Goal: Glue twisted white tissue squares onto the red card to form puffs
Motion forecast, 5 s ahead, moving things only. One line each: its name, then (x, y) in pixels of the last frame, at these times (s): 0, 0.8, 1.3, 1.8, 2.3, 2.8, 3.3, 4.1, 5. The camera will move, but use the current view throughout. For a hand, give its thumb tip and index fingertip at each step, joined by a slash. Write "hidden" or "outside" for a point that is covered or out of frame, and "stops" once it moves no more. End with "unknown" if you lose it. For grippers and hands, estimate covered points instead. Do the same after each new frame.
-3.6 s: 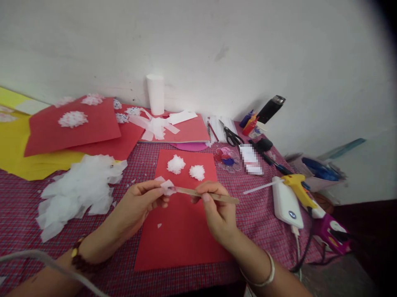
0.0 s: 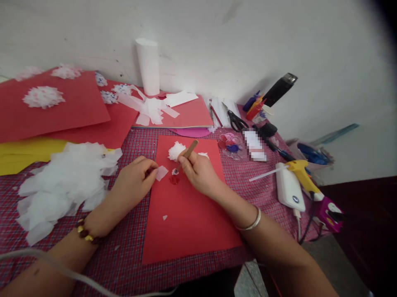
wooden-handled craft stick tool: (187, 154) (206, 165) (200, 171) (207, 170) (209, 175) (204, 171) (209, 176) (197, 173) (199, 162)
white tissue square: (161, 172) (156, 168) (164, 172) (167, 177) (172, 179) (169, 177) (175, 176) (179, 176) (181, 173)
left hand: (158, 170)/(158, 172) (160, 170)/(154, 171) (171, 178)/(169, 177) (167, 176)/(167, 173) (172, 180)/(168, 181) (169, 178)/(166, 173) (169, 176)/(172, 175) (171, 184)/(180, 181) (161, 171)/(165, 171)
right hand: (181, 157)/(181, 165) (202, 164)/(196, 167) (192, 174)/(186, 172) (198, 170)/(195, 168) (193, 177)/(187, 177) (195, 175)/(192, 171) (193, 176)/(186, 175) (191, 166)/(187, 173) (187, 165)/(185, 171)

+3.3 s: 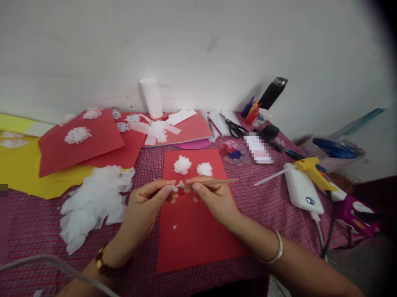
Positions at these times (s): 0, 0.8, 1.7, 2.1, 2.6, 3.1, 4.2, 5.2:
wooden-handled craft stick tool: (207, 183) (198, 182) (201, 171) (193, 172) (209, 164) (199, 169) (206, 171) (205, 181)
white tissue square: (177, 186) (182, 186) (185, 184) (183, 185) (187, 182) (184, 186) (181, 186) hidden
left hand: (173, 187)/(176, 186) (176, 194)/(183, 190) (168, 183)/(173, 183) (168, 185)/(173, 185) (168, 185)/(174, 185) (169, 185)/(173, 185) (152, 184)/(154, 189) (159, 189)/(152, 190)
right hand: (193, 184)/(187, 184) (192, 177)/(189, 183) (190, 176)/(189, 181) (185, 176)/(185, 182) (198, 165)/(197, 173) (190, 172)/(190, 179) (196, 171)/(194, 179) (195, 183)/(188, 182)

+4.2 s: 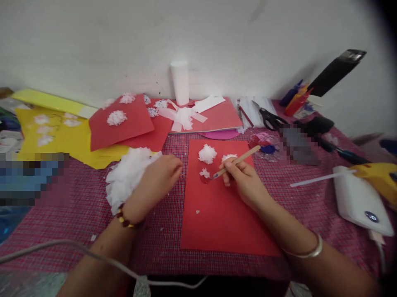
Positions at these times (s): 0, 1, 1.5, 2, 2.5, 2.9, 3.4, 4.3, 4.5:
wooden-handled craft stick tool: (236, 162) (238, 172) (233, 175) (233, 174) (237, 172) (237, 174) (230, 169) (235, 159) (232, 161)
white tissue square: hidden (188, 168) (192, 174) (195, 175) (198, 174) (207, 179) (210, 176) (215, 174) (215, 175)
left hand: (179, 168)/(180, 173) (188, 173)/(181, 173) (192, 173)/(190, 180) (196, 172)/(194, 172) (200, 175)/(196, 172) (201, 182)/(203, 182) (208, 180)/(212, 177) (204, 171)/(203, 173) (203, 171)/(203, 172)
right hand: (226, 161)/(221, 169) (228, 172)/(220, 170) (222, 176)/(213, 175) (222, 175)/(213, 173) (226, 172)/(217, 170) (225, 169)/(211, 169) (227, 164)/(223, 168) (225, 163)/(224, 168) (223, 164)/(221, 168)

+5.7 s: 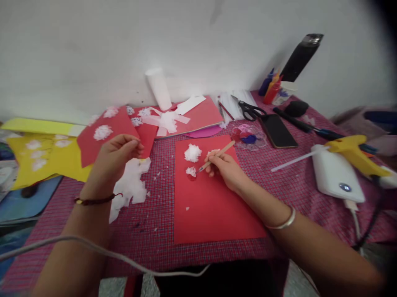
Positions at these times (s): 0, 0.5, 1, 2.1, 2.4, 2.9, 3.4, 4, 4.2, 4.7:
wooden-handled craft stick tool: (217, 156) (216, 157) (218, 159) (212, 164) (213, 167) (210, 162) (220, 155) (215, 156) (214, 157) (211, 158)
white tissue square: hidden hidden (179, 168) (182, 175) (190, 172) (189, 172) (202, 170) (200, 174) (199, 173) (196, 172)
left hand: (143, 145)/(142, 147) (141, 166)/(141, 170) (185, 171)/(181, 170) (183, 176)/(184, 174) (185, 180)/(190, 175) (184, 177)/(187, 175) (188, 175)/(194, 173) (187, 171)/(187, 174) (186, 172)/(187, 174) (187, 168)/(189, 172)
right hand: (208, 157)/(206, 161) (206, 158)/(206, 162) (208, 159)/(205, 161) (201, 166)/(197, 168) (201, 163)/(195, 169) (202, 161)/(199, 166) (214, 154)/(213, 157) (208, 159)/(208, 161) (207, 160)/(206, 162) (204, 160)/(203, 165)

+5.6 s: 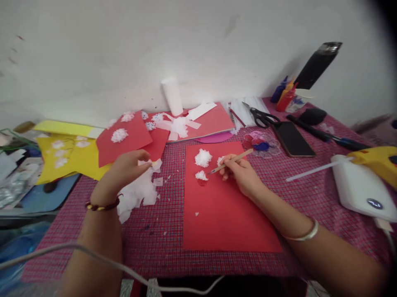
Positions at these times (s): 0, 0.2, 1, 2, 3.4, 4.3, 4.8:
wooden-handled craft stick tool: (232, 161) (232, 162) (235, 159) (227, 166) (224, 166) (216, 168) (224, 165)
white tissue square: hidden hidden (161, 151) (194, 167) (206, 174) stops
left hand: (153, 162)/(151, 161) (165, 169)/(157, 170) (166, 152)/(162, 156) (190, 162)/(192, 169) (198, 181)/(203, 171) (192, 172)/(195, 176) (192, 176)/(197, 178)
right hand: (224, 160)/(223, 164) (223, 160)/(223, 165) (227, 158)/(222, 160) (222, 166)/(211, 165) (221, 159)/(216, 168) (207, 172)/(205, 178) (212, 166)/(210, 174)

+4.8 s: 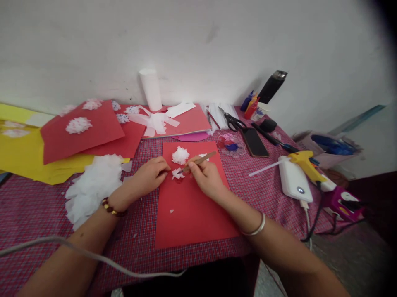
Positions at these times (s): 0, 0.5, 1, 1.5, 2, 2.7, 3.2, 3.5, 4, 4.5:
wooden-handled craft stick tool: (199, 162) (200, 160) (200, 161) (199, 167) (197, 170) (199, 169) (223, 160) (212, 163) stops
white tissue square: (128, 180) (128, 180) (132, 180) (170, 174) (182, 172) (185, 172) (178, 171) (180, 172) stops
left hand: (168, 174)/(173, 176) (126, 174)/(120, 173) (131, 181)/(123, 183) (172, 177)/(161, 181) (183, 180)/(183, 166) (180, 174)/(184, 172) (176, 171)/(172, 176) (178, 173)/(174, 178) (179, 173)/(175, 179) (175, 170)/(178, 177)
right hand: (188, 163)/(186, 171) (194, 158)/(193, 163) (193, 159)/(192, 166) (190, 165)/(188, 171) (183, 173)/(187, 175) (184, 173)/(186, 176) (214, 153)/(204, 158) (203, 158)/(196, 163) stops

